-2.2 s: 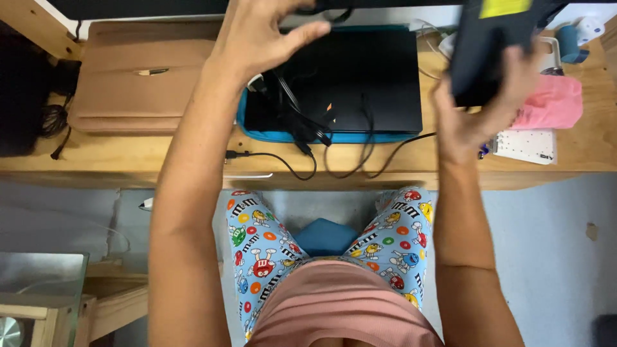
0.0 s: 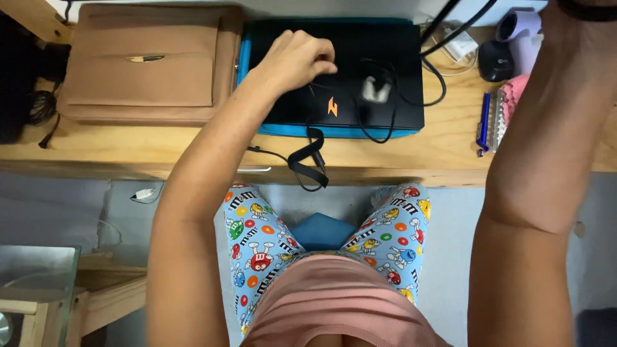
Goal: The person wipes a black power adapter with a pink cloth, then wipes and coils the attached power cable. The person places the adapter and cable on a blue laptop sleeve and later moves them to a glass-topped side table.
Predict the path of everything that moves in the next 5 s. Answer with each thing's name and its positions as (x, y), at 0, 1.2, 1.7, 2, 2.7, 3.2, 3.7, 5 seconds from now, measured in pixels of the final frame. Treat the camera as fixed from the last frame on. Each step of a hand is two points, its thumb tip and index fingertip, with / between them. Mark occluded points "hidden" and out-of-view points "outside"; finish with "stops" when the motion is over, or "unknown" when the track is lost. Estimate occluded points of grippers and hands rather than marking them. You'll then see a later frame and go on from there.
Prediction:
black power adapter with cable: (386, 89) (445, 40) (394, 53) (387, 57) (371, 77) (376, 85) (396, 85) (401, 80)

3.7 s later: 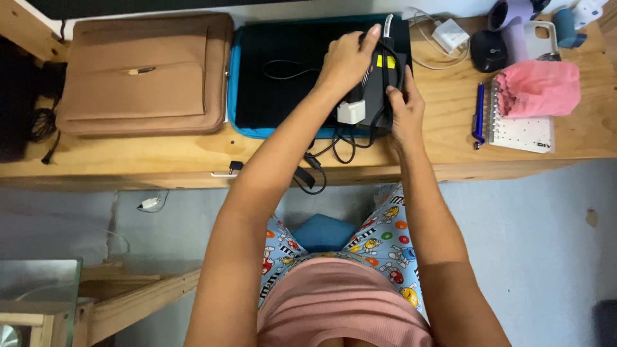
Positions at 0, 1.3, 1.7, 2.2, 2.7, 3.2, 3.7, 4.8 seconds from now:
left hand: (376, 26)/(368, 56) (333, 43)/(329, 44) (300, 164)/(292, 156) (294, 187)/(292, 188) (301, 191)/(306, 193) (138, 293)/(167, 294) (261, 244)/(282, 231) (286, 207)/(299, 212)
right hand: (390, 85)/(402, 64) (402, 92)/(405, 77) (329, 158)/(324, 145) (343, 157)/(335, 144) (345, 98)/(351, 77) (336, 109)/(343, 92) (286, 225)/(276, 196) (325, 207)/(318, 188)

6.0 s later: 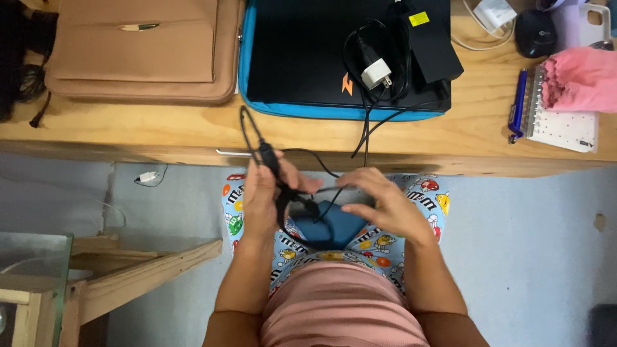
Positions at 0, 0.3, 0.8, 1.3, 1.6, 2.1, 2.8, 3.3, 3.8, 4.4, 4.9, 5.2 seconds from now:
left hand: (260, 167)/(281, 153) (250, 177)/(267, 165) (277, 189)/(295, 180) (346, 214)/(345, 200) (303, 204)/(311, 211) (228, 294)/(233, 285) (337, 175)/(333, 165) (345, 162)/(334, 150) (320, 137)/(313, 133) (402, 122)/(393, 97) (396, 69)/(379, 59) (410, 61)/(392, 43)
right hand: (345, 208)/(342, 183) (356, 191)/(353, 184) (364, 179)/(366, 178) (359, 161)/(362, 158) (341, 182)/(335, 153) (306, 176)/(314, 154) (347, 186)/(346, 169) (406, 149)/(405, 132) (379, 154)/(381, 149) (400, 111)/(432, 99) (448, 67)/(452, 50) (412, 103)/(433, 33)

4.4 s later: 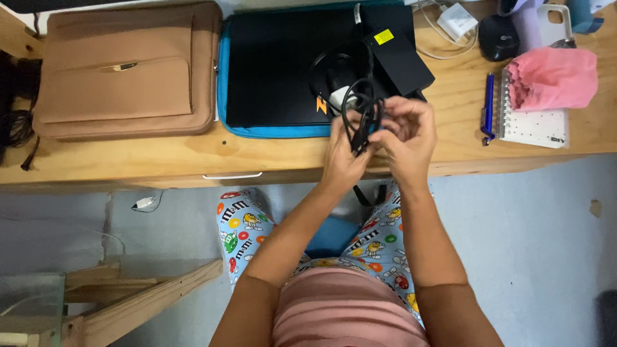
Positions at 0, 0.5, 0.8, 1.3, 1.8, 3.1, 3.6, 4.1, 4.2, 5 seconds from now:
black power adapter with cable: (397, 64) (382, 66) (383, 65) (392, 74) (394, 67) (377, 84) (379, 80) (378, 80) (383, 79) (361, 99)
left hand: (375, 138)/(363, 115) (362, 90)/(347, 81) (374, 81)/(357, 65) (367, 88)/(363, 86) (358, 74)/(349, 89) (358, 68)/(323, 57) (354, 68)/(348, 64) (356, 66)/(332, 55) (359, 66)/(330, 51) (367, 106)/(327, 61)
right hand: (370, 129)/(398, 115) (409, 85)/(411, 69) (375, 123)/(390, 56) (390, 56)/(405, 21) (394, 40)/(410, 45) (369, 53)/(380, 75) (362, 54)/(363, 68) (363, 64)/(369, 49) (369, 65)/(372, 55) (361, 65)/(377, 38)

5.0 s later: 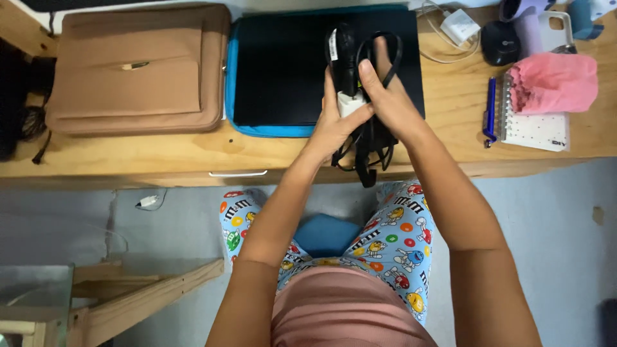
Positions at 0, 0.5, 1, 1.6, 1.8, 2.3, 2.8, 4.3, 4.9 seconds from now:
black power adapter with cable: (364, 101) (369, 101) (375, 103) (372, 108) (370, 104) (360, 114) (335, 127) (319, 138) (317, 134)
left hand: (370, 108)/(332, 63) (358, 109)/(341, 78) (332, 144)/(327, 134) (302, 146)/(306, 139) (362, 196)/(369, 183) (328, 167)/(315, 151) (344, 125)/(316, 80) (316, 128)/(282, 110) (307, 126)/(281, 102)
right hand: (365, 68)/(381, 42) (370, 66)/(378, 61) (383, 65)/(389, 70) (379, 69)/(389, 70) (381, 67)/(389, 70) (364, 81)/(377, 75) (335, 95)/(350, 73) (339, 136)/(335, 106) (309, 197)/(339, 107)

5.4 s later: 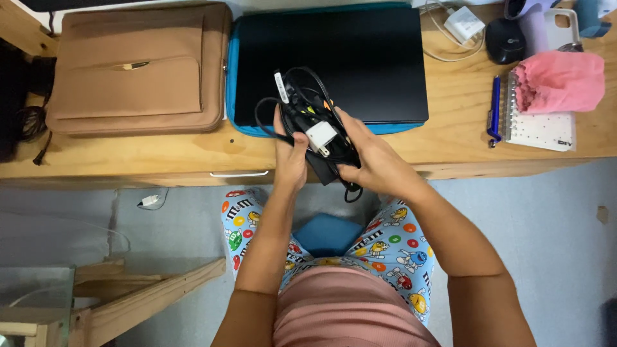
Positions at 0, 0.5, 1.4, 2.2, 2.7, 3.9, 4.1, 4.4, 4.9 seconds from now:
black power adapter with cable: (316, 133) (319, 135) (330, 124) (333, 106) (330, 104) (322, 111) (316, 109) (308, 105) (340, 138)
left hand: (299, 131)/(281, 104) (288, 119)/(293, 102) (307, 109)/(309, 94) (332, 90)/(297, 74) (347, 115)/(311, 78) (326, 116)/(292, 82) (319, 115)/(286, 80) (310, 117)/(279, 76) (321, 171)/(322, 102)
right hand: (338, 172)/(334, 105) (339, 132)/(327, 109) (319, 159)/(346, 90) (319, 139)/(352, 75) (323, 137)/(348, 85) (359, 126)/(347, 98) (359, 140)/(355, 116) (364, 161)/(362, 161) (361, 126)/(365, 126)

